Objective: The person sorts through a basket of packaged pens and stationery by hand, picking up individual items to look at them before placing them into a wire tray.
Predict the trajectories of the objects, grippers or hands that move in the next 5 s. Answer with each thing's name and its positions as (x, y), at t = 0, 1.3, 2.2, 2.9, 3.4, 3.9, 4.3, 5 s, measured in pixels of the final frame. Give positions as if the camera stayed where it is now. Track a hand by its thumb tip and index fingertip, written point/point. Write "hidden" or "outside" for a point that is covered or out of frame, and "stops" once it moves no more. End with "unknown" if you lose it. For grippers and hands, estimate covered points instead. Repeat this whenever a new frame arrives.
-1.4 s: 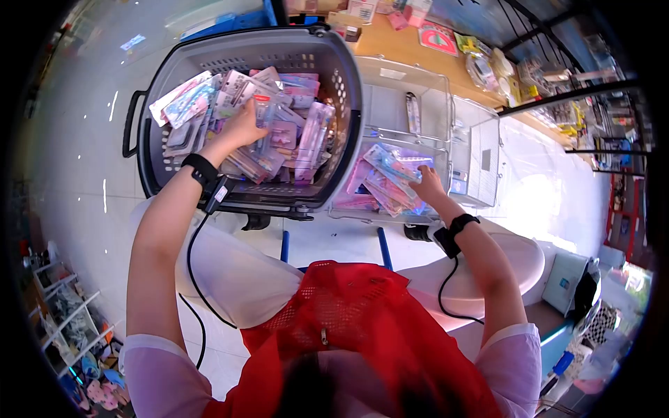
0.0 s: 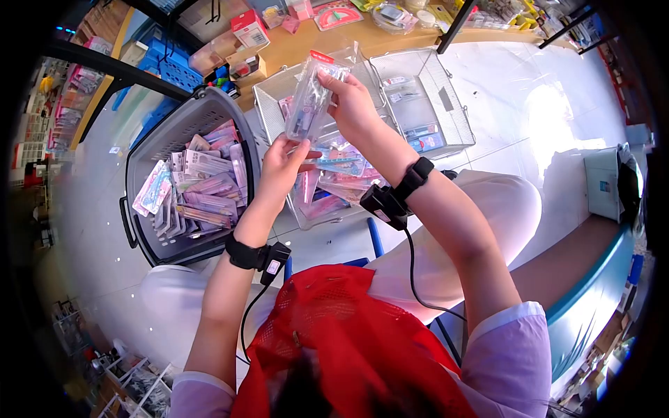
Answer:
clear pen pack with red header: (309, 96) (431, 94) (370, 123) stops
pink house-shaped pen pack: hidden hidden hidden hidden (184, 193) (224, 214) (219, 223) (222, 191)
pink cartoon-girl pack of yellow pens: hidden hidden hidden (215, 190) (186, 191) (229, 214) (224, 205) (226, 161)
right hand: (321, 73)/(322, 74) (409, 121)/(406, 123) (425, 82)/(418, 80) (329, 94)/(328, 91) (293, 157)/(291, 130) (253, 225)/(234, 195) (249, 231)/(248, 216) (251, 207)/(256, 200)

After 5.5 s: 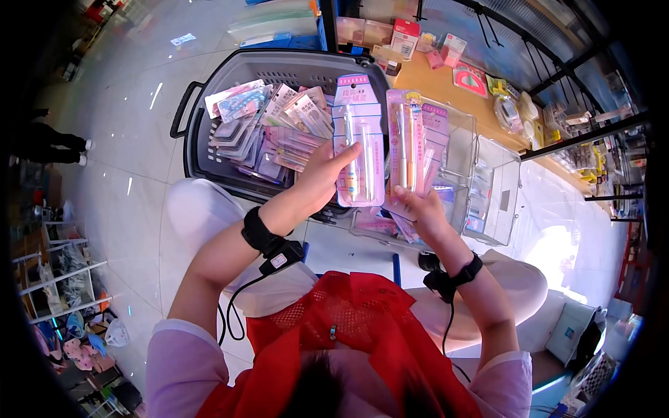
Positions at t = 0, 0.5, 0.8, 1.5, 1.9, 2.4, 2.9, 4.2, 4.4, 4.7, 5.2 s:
pink house-shaped pen pack: (358, 141) (357, 132) (327, 106) (340, 116) (364, 147) (379, 151) (392, 162) (434, 139) (419, 139) (408, 139) (407, 141)
pink house-shaped pen pack: (433, 152) (398, 175) (409, 164) (416, 158) (402, 166) (402, 175) (415, 175) (435, 139) (420, 139) (408, 139) (407, 141)
pink cartoon-girl pack of yellow pens: (406, 146) (375, 196) (355, 166) (356, 179) (361, 170) (368, 160) (374, 149) (316, 107) (312, 107) (309, 97) (316, 97)
left hand: (359, 147)/(363, 139) (349, 137)/(359, 133) (316, 102)/(327, 100) (325, 115)/(338, 115) (356, 149)/(365, 152) (377, 177)/(381, 169) (382, 189)/(386, 182) (308, 100)/(296, 64) (303, 102)/(292, 70) (300, 96)/(289, 65) (307, 93)/(295, 66)
right hand: (398, 189)/(394, 182) (378, 217)/(375, 197) (392, 207)/(386, 185) (395, 201)/(392, 185) (384, 215)/(382, 197) (381, 212)/(409, 182) (398, 197)/(410, 187) (429, 133)/(429, 138) (412, 135)/(416, 140) (400, 141)/(403, 146) (397, 144)/(415, 146)

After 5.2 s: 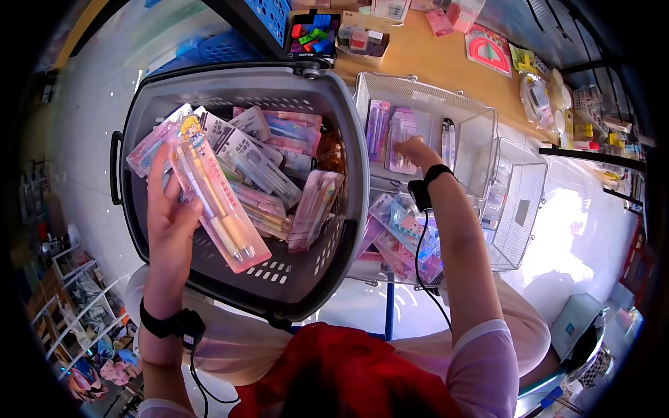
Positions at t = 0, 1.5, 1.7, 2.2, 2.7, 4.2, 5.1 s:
pink cartoon-girl pack of yellow pens: (215, 194) (456, 177) (447, 169) (384, 140) hidden hidden hidden
pink house-shaped pack with pink pen: hidden hidden hidden hidden hidden (241, 217) (215, 218)
left hand: (196, 202)/(170, 145) (237, 257)/(245, 220) (226, 246)/(236, 210) (209, 211)/(221, 180) (156, 204)/(172, 172) (232, 214)/(240, 210) (198, 201)/(198, 191)
right hand: (389, 146)/(414, 142) (452, 199)/(440, 198) (441, 176)/(438, 180) (391, 152)/(391, 152) (377, 158)/(379, 150) (390, 145)/(388, 147) (491, 103)/(476, 95)

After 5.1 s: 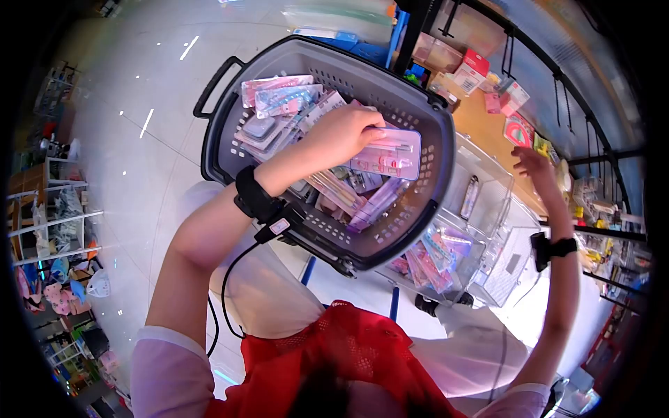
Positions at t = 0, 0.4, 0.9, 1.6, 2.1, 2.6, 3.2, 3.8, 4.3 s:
pink house-shaped pack with pink pen: (382, 153) (402, 228) (507, 226) (562, 265) (516, 273) (491, 267) (402, 174) (399, 153) (477, 166)
second pink cartoon-girl pen pack: (337, 190) (337, 190) (337, 190) (350, 163) (486, 249) (499, 270) (450, 188) hidden hidden
left hand: (379, 136)/(376, 131) (397, 209)/(407, 203) (322, 155)/(320, 153) (335, 146)/(328, 141) (512, 221)/(505, 219) (494, 285)/(487, 269) (397, 165)/(397, 167) (393, 170)/(394, 160) (417, 177)/(416, 164)
right hand: (523, 156)/(516, 152) (403, 230)/(408, 203) (509, 259)/(503, 243) (559, 276)/(555, 266) (511, 299)/(501, 287) (478, 302)/(492, 284) (451, 199)/(458, 193) (469, 157)/(455, 159) (488, 187)/(479, 188)

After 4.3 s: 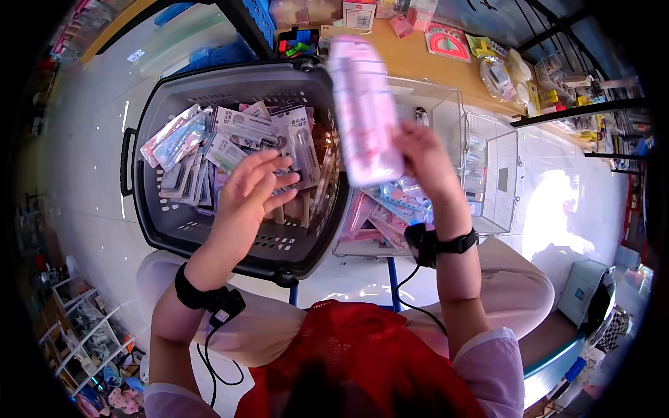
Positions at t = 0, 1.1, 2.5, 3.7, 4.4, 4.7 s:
pink house-shaped pack with pink pen: (365, 111) (375, 123) (382, 114) hidden hidden hidden
white pen pack with black lettering: (300, 145) (300, 145) (300, 145) (300, 184) (172, 145) (107, 180)
left hand: (272, 173)/(276, 154) (231, 148)/(245, 141) (165, 118)/(180, 107) (126, 136)/(145, 115) (176, 137)/(162, 114) (75, 163)/(71, 149)
right hand: (393, 127)/(382, 134) (372, 129)/(376, 135) (382, 137)/(386, 125) (306, 162)/(307, 136) (153, 89)/(165, 87) (239, 145)/(257, 123)

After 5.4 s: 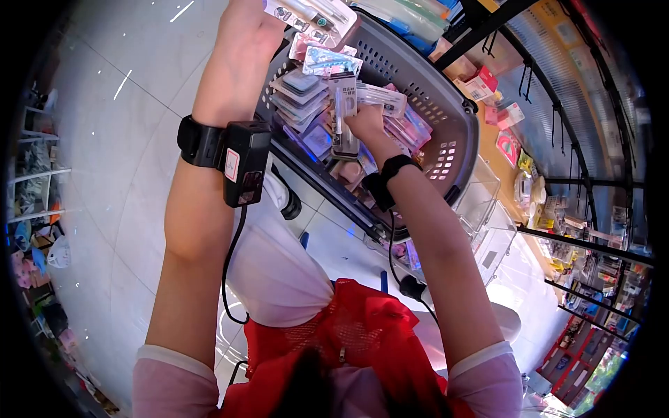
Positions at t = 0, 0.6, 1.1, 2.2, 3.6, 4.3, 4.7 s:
white pen pack with black lettering: (314, 16) (352, 51) hidden hidden hidden hidden hidden
white pack with green pen: (344, 115) (375, 136) (387, 135) stops
white carded pen pack: hidden hidden (366, 163) (366, 163) (366, 163) (369, 166) (337, 119)
blue patterned pen pack: (331, 64) (334, 63) (336, 62) (483, 223) (463, 242) (420, 239) (414, 243)
pink and white pen pack: (311, 46) (311, 47) (311, 49) (473, 261) (454, 254) (414, 234) hidden
left hand: outside (364, 34)/(364, 28) (361, 62)/(368, 53) (479, 250)/(478, 232) (447, 264)/(450, 258) (399, 166)/(405, 156) (355, 96)/(360, 85)
right hand: (345, 117)/(354, 112) (383, 133)/(391, 132) (519, 213)/(518, 204) (501, 244)/(486, 231) (474, 247)/(466, 240) (419, 249)/(419, 242) (429, 248)/(429, 236)

